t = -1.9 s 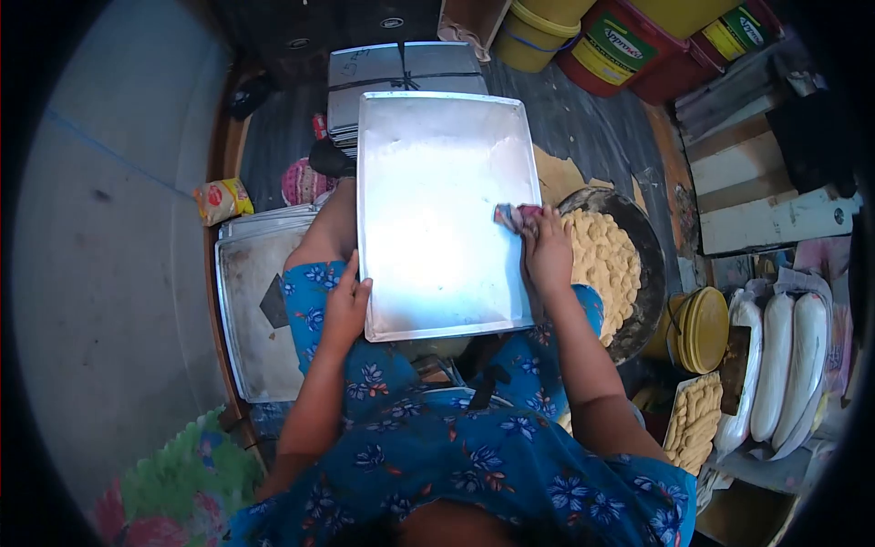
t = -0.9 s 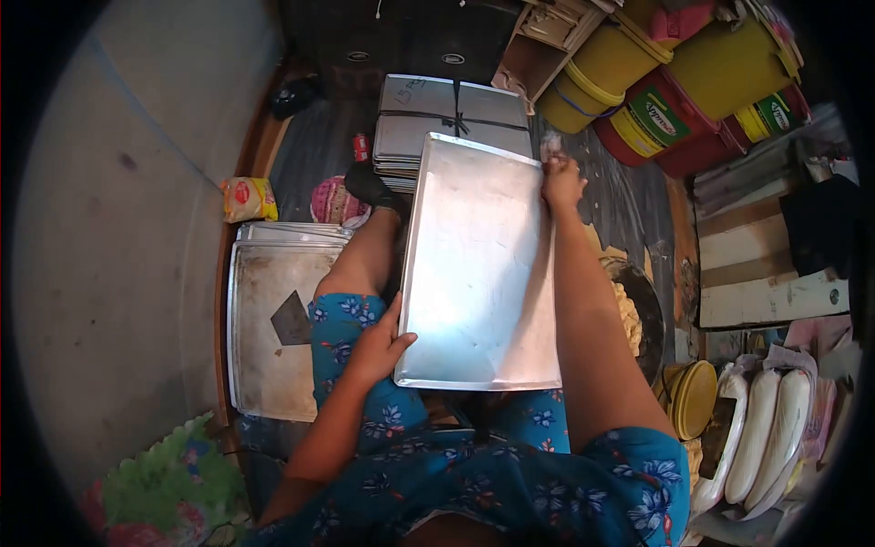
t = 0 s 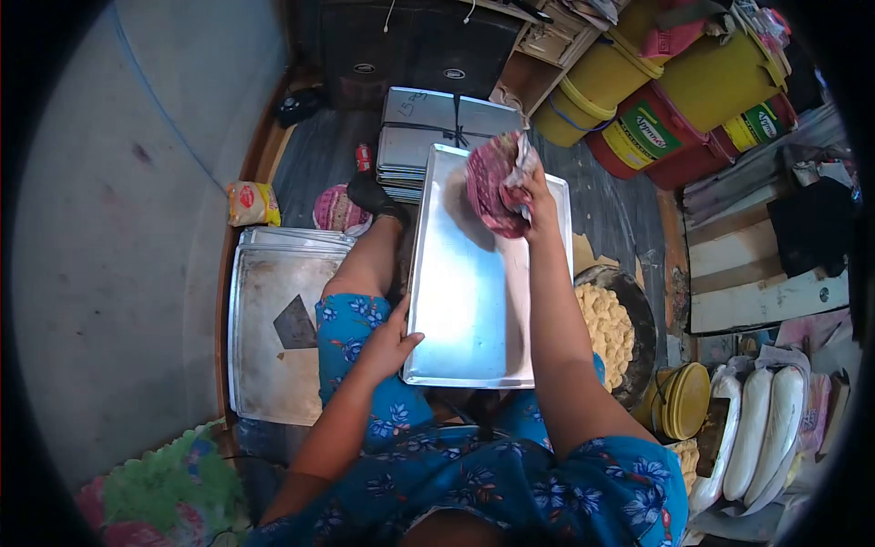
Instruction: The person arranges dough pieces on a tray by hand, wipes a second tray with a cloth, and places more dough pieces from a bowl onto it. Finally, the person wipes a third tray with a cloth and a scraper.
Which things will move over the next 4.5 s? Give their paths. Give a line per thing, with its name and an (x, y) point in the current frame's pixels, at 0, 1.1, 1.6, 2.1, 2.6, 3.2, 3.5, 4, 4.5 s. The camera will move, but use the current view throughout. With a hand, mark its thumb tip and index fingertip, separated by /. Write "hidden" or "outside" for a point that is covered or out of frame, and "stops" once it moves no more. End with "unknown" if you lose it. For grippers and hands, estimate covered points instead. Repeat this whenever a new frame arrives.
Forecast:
pink patterned cloth: (500, 185) (432, 148) (404, 261) (559, 205) (437, 236) (475, 342) (485, 308) (510, 255) (500, 165)
left hand: (421, 338)/(406, 295) (421, 340)/(402, 294) (422, 344)/(406, 298) (421, 347)/(403, 294) (417, 346)/(407, 298) (396, 308)/(405, 297) (399, 309)/(406, 297) (417, 336)/(406, 299) (417, 337)/(407, 296)
right hand: (519, 177)/(526, 148) (436, 164)/(433, 146) (428, 287)/(413, 269) (568, 203)/(571, 190) (467, 257)/(460, 239) (494, 353)/(481, 335) (514, 336)/(511, 311) (532, 267)/(525, 248) (499, 166)/(513, 155)

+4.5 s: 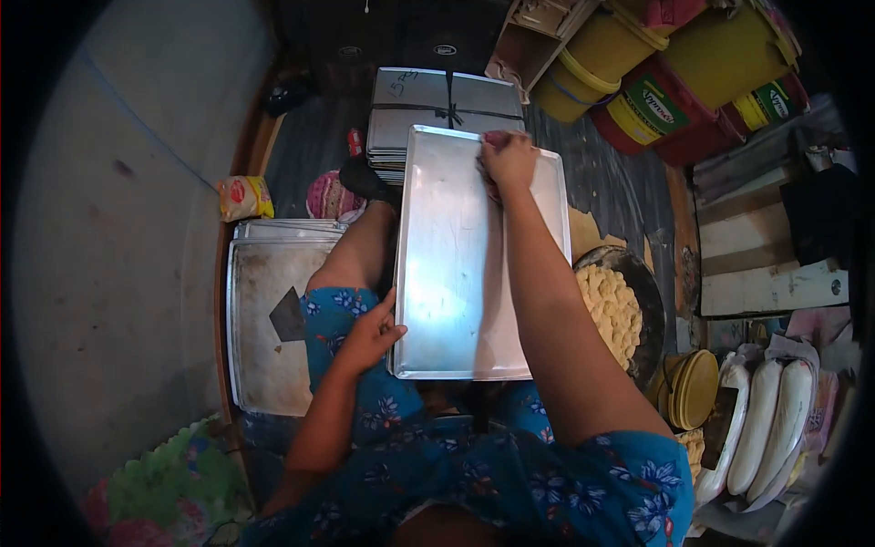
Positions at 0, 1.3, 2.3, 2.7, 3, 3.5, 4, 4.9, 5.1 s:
shiny metal baking tray: (481, 254) (477, 258) (499, 279) (483, 258) (477, 258) (478, 259) (484, 256) (496, 247) (496, 247)
pink patterned cloth: (495, 144) (536, 239) (244, 309) (254, 319) stops
left hand: (404, 331)/(393, 288) (401, 330)/(395, 293) (237, 352)/(210, 327) (450, 323)/(433, 282) (428, 314)/(405, 277) (404, 299)/(392, 272) (469, 322)/(459, 280) (599, 320)/(597, 296) (598, 317)/(597, 294)
right hand: (490, 145)/(505, 133) (562, 277)/(552, 268) (409, 378)/(419, 323) (458, 308)/(476, 269) (544, 290)/(567, 263) (571, 315)/(561, 299) (519, 361)/(540, 326) (597, 344)/(604, 345) (606, 285)/(621, 282)

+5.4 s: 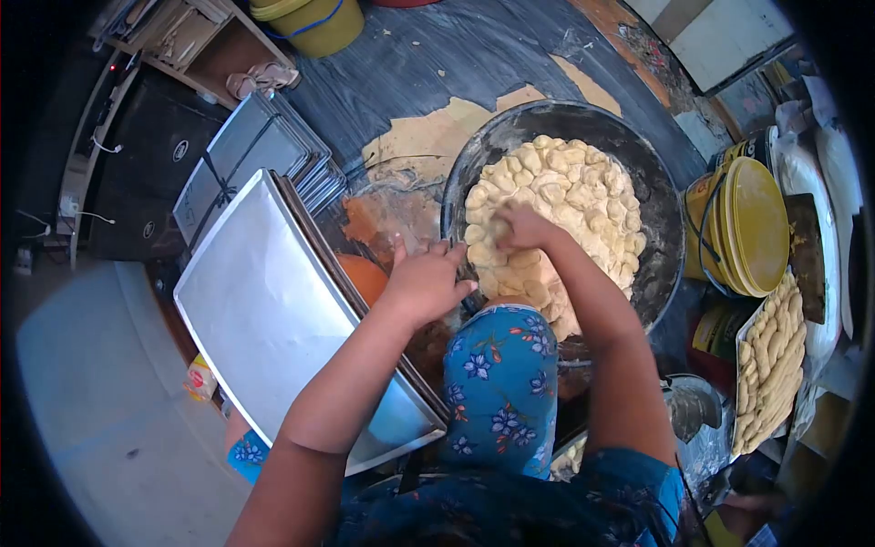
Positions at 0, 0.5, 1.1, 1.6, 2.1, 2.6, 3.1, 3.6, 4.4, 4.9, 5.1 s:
shiny metal baking tray: (290, 321) (290, 321) (290, 321) (290, 321) (288, 336) (287, 350) (294, 332) (291, 338) (286, 355) (291, 348) (291, 343)
left hand: (471, 285)/(456, 244) (455, 280)/(440, 250) (460, 279)/(443, 250) (457, 282)/(445, 255) (413, 370)/(405, 317) (340, 474)/(320, 439) (327, 425)/(291, 395) (323, 428)/(285, 400) (292, 433)/(266, 416) (293, 430)/(270, 414) (294, 430)/(271, 411)
right hand: (498, 248)/(495, 216) (471, 224)/(476, 202) (468, 237)/(471, 210) (469, 244)/(479, 195) (485, 292)/(480, 264) (500, 310)/(498, 291) (540, 281)/(544, 271) (498, 290)/(504, 255) (337, 434)/(311, 401) (343, 440)/(316, 408) (370, 446)/(352, 409)

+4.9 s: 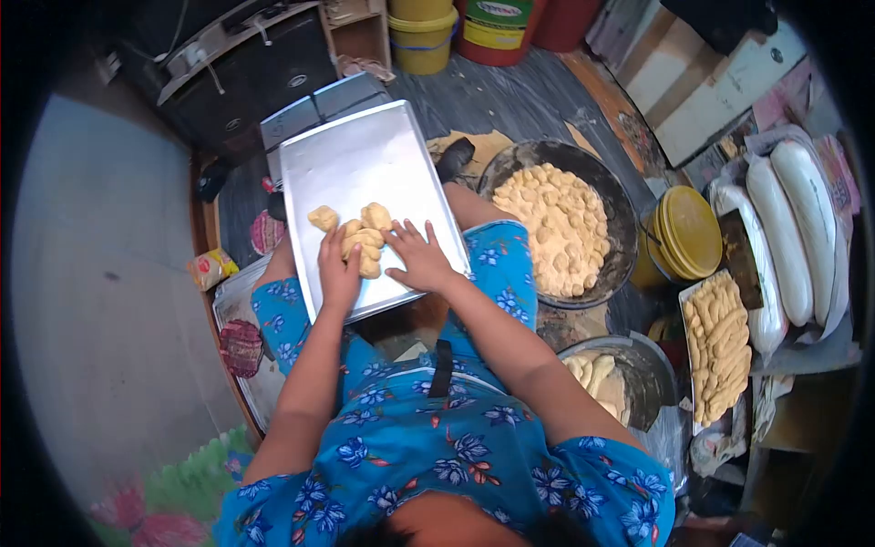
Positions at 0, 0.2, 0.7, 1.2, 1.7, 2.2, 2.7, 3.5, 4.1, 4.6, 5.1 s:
dough piece: (323, 217) (323, 217) (323, 217) (323, 217) (323, 217) (323, 217) (323, 217) (323, 217) (272, 196) (308, 152) (307, 150)
dough piece: hidden hidden hidden hidden hidden hidden hidden hidden hidden (349, 161) (325, 144)
right hand: (389, 270)/(385, 231) (440, 233)/(437, 206) (518, 227)/(538, 222) (491, 217)/(501, 201) (502, 248)/(501, 232) (489, 261)/(484, 239) (503, 247)/(510, 238) (543, 240)/(559, 228) (318, 156)/(322, 137) (343, 151)/(339, 145) (329, 148)/(320, 141)

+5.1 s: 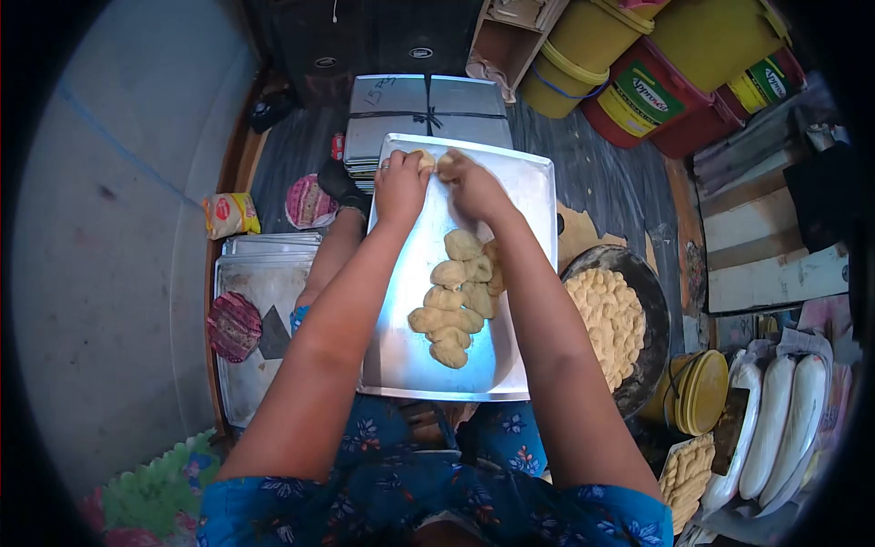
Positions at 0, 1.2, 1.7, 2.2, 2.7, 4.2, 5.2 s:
dough piece: (462, 245) (491, 169) stops
dough piece: (492, 252) (533, 194) (523, 180) stops
dough piece: (448, 273) (448, 273) (448, 273) (422, 240) (418, 202) stops
dough piece: (479, 269) (479, 269) (479, 269) (493, 225) (449, 206) (458, 211) (454, 212)
dough piece: (499, 280) (499, 280) (499, 280) (499, 280) hidden (503, 212) (491, 220)
dough piece: (520, 286) (520, 286) (520, 286) (520, 286) (520, 286) (520, 286) (527, 223)
left hand: (428, 172)/(420, 156) (482, 186)/(486, 166) (487, 194)/(489, 171) (428, 240)/(421, 220) (425, 208)/(416, 187) (457, 235)/(465, 218) (475, 254)/(484, 233)
right hand: (455, 180)/(447, 162) (532, 195)/(540, 186) (515, 197)/(528, 169) (497, 234)/(496, 216) (455, 191)/(456, 173) (508, 211)/(516, 201) (517, 229)/(536, 208)

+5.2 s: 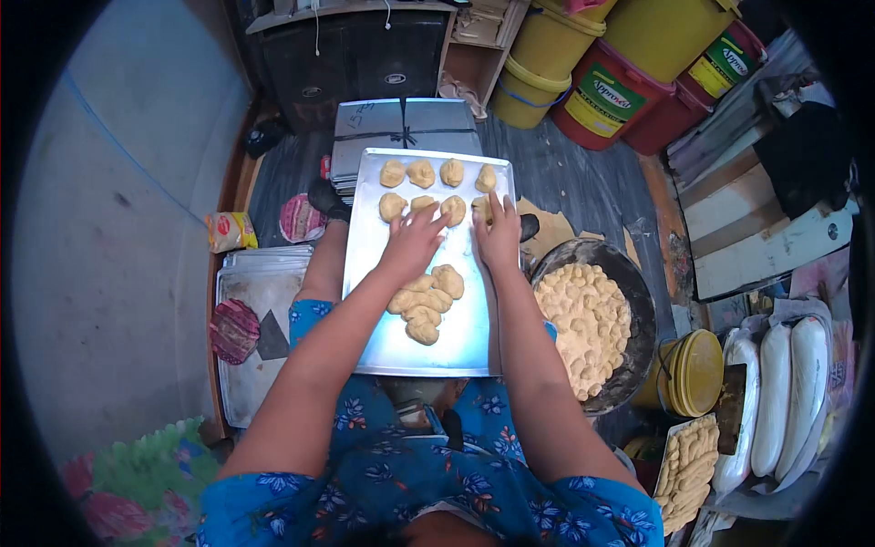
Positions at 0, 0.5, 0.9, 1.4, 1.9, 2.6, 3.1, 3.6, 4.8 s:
dough piece: (417, 283) (403, 292) (379, 263) (382, 247) (387, 248) stops
dough piece: (448, 280) (446, 252) (418, 254) stops
dough piece: (435, 298) (435, 298) (433, 307) (451, 253) stops
dough piece: (422, 331) (422, 331) (422, 331) (422, 331) (450, 328) (505, 258) (489, 251) stops
dough piece: (422, 316) (422, 316) (422, 316) (422, 316) (453, 309) (450, 321) (452, 324) (426, 306) (449, 302)
left hand: (439, 240)/(446, 221) (404, 300)/(396, 282) (380, 256)/(371, 254) (422, 270)/(428, 249) (400, 279)/(398, 256) (459, 336)/(450, 306) (399, 323)/(390, 296) (389, 319)/(393, 303) (537, 382)/(546, 353)
right hand: (477, 218)/(493, 198) (447, 261)/(455, 243) (436, 309)/(438, 292) (438, 284)/(451, 254) (459, 327)/(473, 318) (503, 270)/(509, 256) (469, 289)/(474, 269) (426, 305)/(430, 296) (549, 357)/(568, 349)

